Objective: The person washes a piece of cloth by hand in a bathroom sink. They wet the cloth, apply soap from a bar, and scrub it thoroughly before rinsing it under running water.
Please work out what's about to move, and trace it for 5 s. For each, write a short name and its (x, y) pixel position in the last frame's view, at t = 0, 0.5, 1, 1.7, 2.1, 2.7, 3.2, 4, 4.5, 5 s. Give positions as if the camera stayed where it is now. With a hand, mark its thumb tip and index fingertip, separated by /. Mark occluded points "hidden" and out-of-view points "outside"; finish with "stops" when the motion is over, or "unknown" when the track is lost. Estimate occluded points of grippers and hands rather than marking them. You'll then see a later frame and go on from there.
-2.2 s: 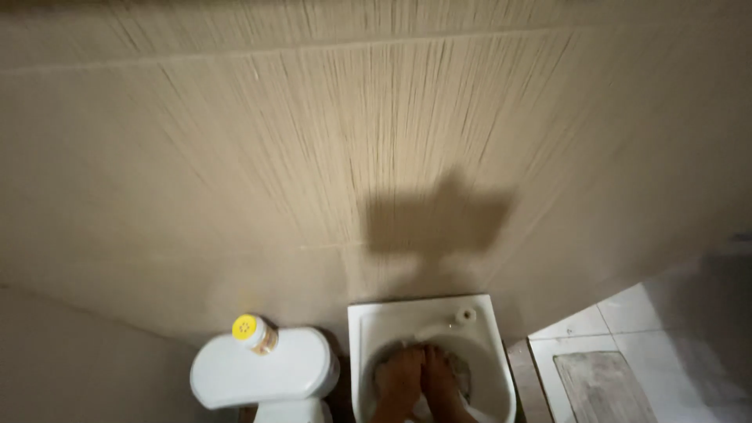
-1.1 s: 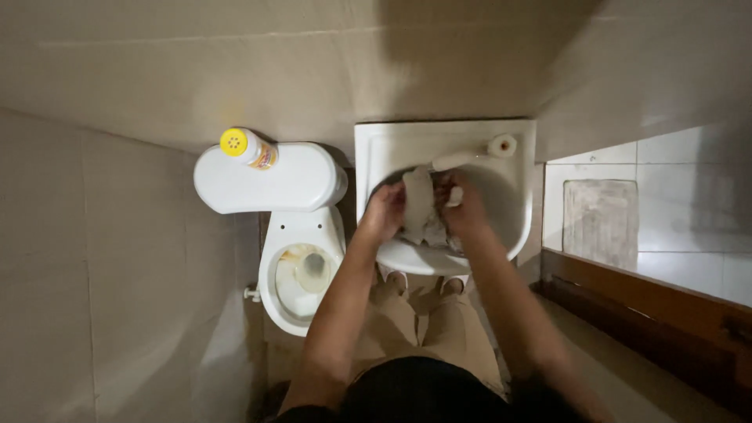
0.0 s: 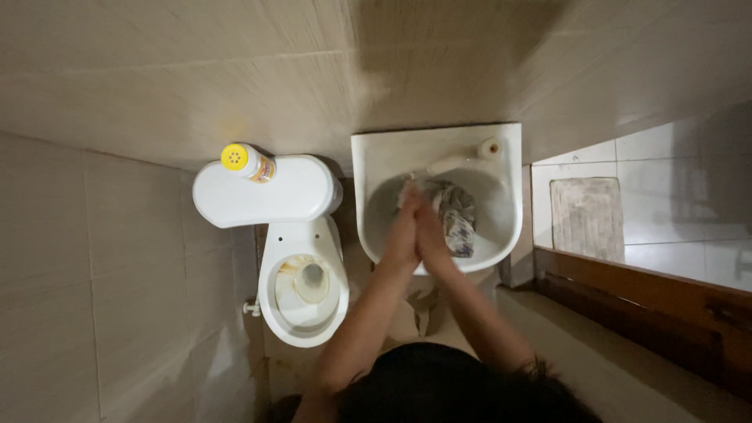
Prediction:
grey wet cloth: (450, 214) (447, 220) (449, 220) (445, 220) (440, 213) (439, 216) (443, 218) (437, 206) stops
white soap bar: hidden hidden hidden hidden (411, 257) (414, 232) (417, 209) hidden hidden hidden
left hand: (414, 194)/(427, 203) (413, 191)/(426, 197) (423, 200)/(435, 202) (409, 199)/(418, 195) (402, 186)/(403, 186) (408, 196)/(403, 186) (420, 192)/(414, 187) (435, 213)/(433, 214) (417, 210)/(420, 215) (398, 202)/(406, 209)
right hand: (419, 200)/(414, 186) (406, 209)/(408, 207) (430, 201)/(433, 202) (418, 213)/(418, 202) (409, 252)/(413, 223) (484, 155)/(495, 135) (484, 136)/(516, 132) (435, 207)/(430, 202) (412, 217)/(425, 204) (405, 231)/(404, 213)

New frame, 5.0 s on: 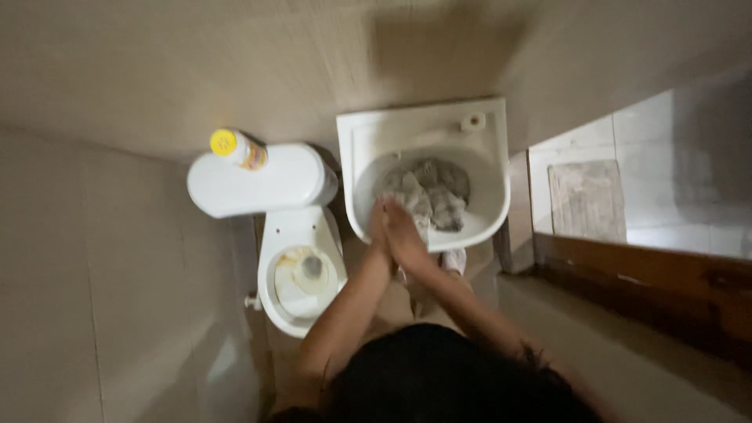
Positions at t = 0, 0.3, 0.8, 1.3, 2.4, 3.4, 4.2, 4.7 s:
left hand: (387, 192)/(395, 200) (386, 197)/(397, 206) (395, 193)/(403, 209) (411, 204)/(411, 195) (432, 189)/(429, 199) (423, 209)/(409, 182) (398, 186)/(396, 200) (435, 191)/(417, 177)
right hand: (392, 219)/(392, 203) (392, 221)/(394, 200) (407, 215)/(409, 202) (431, 191)/(427, 192) (420, 202)/(423, 191) (449, 225)/(437, 197) (423, 198)/(419, 195) (442, 199)/(436, 202)

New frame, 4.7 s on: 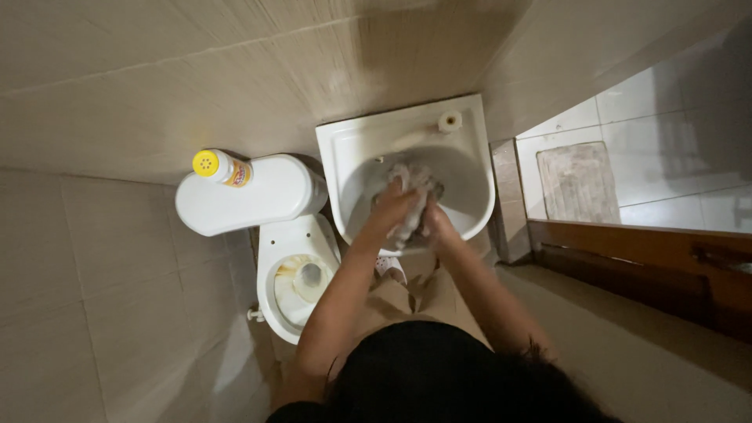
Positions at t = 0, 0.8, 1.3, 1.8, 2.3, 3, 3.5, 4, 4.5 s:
grey wet cloth: (414, 200) (406, 202) (412, 197) (408, 189) (427, 178) (421, 183) (430, 185) (405, 191) (402, 177)
left hand: (417, 187)/(399, 174) (392, 199)/(396, 186) (400, 177)/(406, 167) (391, 185)/(387, 178) (398, 187)/(404, 185) (384, 197)/(391, 200) (432, 190)/(410, 178) (391, 179)/(393, 169) (408, 211)/(405, 183)
right hand: (425, 194)/(421, 197) (419, 186)/(426, 172) (436, 182)/(435, 168) (450, 160)/(447, 173) (404, 196)/(404, 187) (401, 210)/(394, 205) (445, 183)/(429, 196) (426, 189)/(424, 190) (421, 187)/(422, 180)

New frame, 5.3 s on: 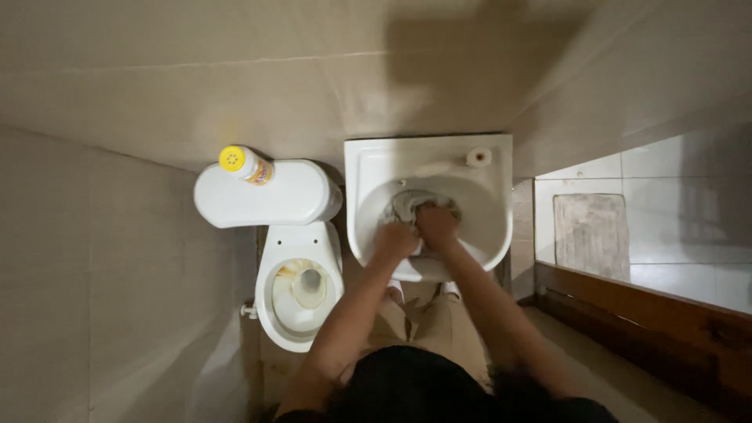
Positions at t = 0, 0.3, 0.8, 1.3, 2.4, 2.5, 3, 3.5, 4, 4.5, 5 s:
grey wet cloth: (411, 209) (414, 228) (414, 229) (410, 233) (435, 213) (443, 213) (423, 224) (433, 217) (431, 222) (429, 218) (441, 217)
left hand: (415, 234)/(404, 235) (396, 213)/(392, 213) (392, 216)/(388, 219) (399, 223)/(394, 205) (424, 211)/(425, 207) (429, 213)/(431, 210) (440, 205)/(428, 199) (430, 188)/(428, 197) (425, 217)/(427, 204) (426, 202)/(435, 206) (423, 202)/(414, 193)
right hand: (425, 219)/(428, 226) (405, 210)/(406, 197) (375, 174)/(363, 157) (421, 231)/(421, 223) (424, 224)/(440, 198) (423, 227)/(440, 217) (438, 250)/(431, 222) (424, 210)/(427, 204) (438, 230)/(435, 207) (430, 211)/(441, 190) (426, 223)/(433, 221)

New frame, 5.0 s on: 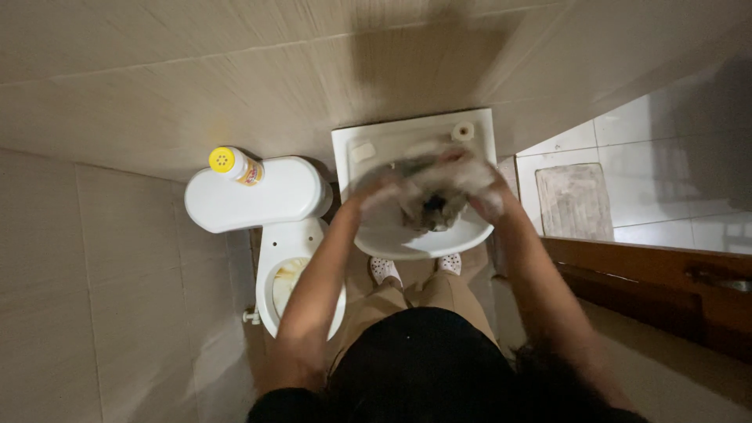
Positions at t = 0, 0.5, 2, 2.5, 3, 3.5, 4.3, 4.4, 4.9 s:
grey wet cloth: (431, 194) (413, 195) (412, 204) (425, 199) (410, 199) (425, 198) (423, 193) (424, 200) (419, 197)
left hand: (412, 182)/(402, 176) (444, 171)/(442, 157) (412, 180)/(412, 165) (404, 172)/(420, 167) (404, 163)/(407, 158) (416, 176)/(403, 169) (416, 185)/(417, 179) (413, 183)/(411, 184) (398, 190)/(402, 176)
right hand: (418, 198)/(425, 196) (412, 196)/(416, 188) (413, 207)/(415, 178) (460, 172)/(454, 169) (444, 210)/(433, 178) (414, 179)/(422, 174) (430, 163)/(419, 192) (420, 170)/(422, 190) (436, 183)/(435, 171)

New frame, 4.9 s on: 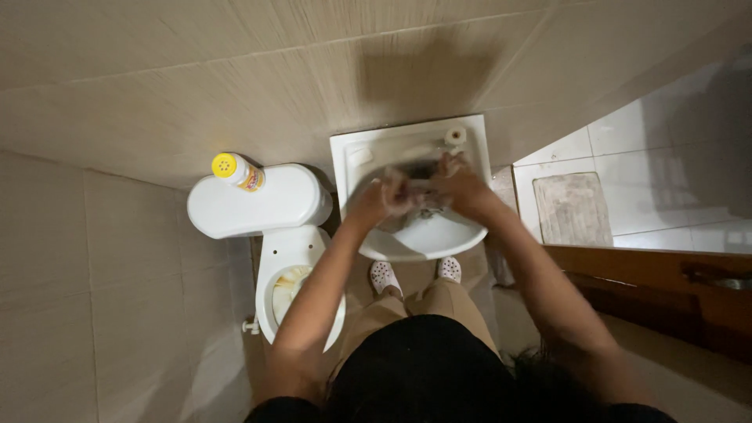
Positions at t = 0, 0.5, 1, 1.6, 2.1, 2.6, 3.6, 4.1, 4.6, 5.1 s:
left hand: (397, 194)/(401, 181) (404, 177)/(384, 170) (396, 194)/(398, 191) (411, 174)/(417, 176) (425, 183)/(423, 170) (415, 182)/(416, 166) (430, 185)/(416, 179) (402, 166)/(408, 172) (416, 189)/(399, 178) (406, 197)/(398, 178)
right hand: (433, 185)/(432, 174) (421, 175)/(413, 176) (438, 207)/(439, 176) (407, 187)/(407, 178) (434, 165)/(425, 159) (431, 164)/(432, 156) (426, 192)/(431, 159) (422, 189)/(425, 174) (435, 202)/(431, 170) (445, 143)/(462, 125)

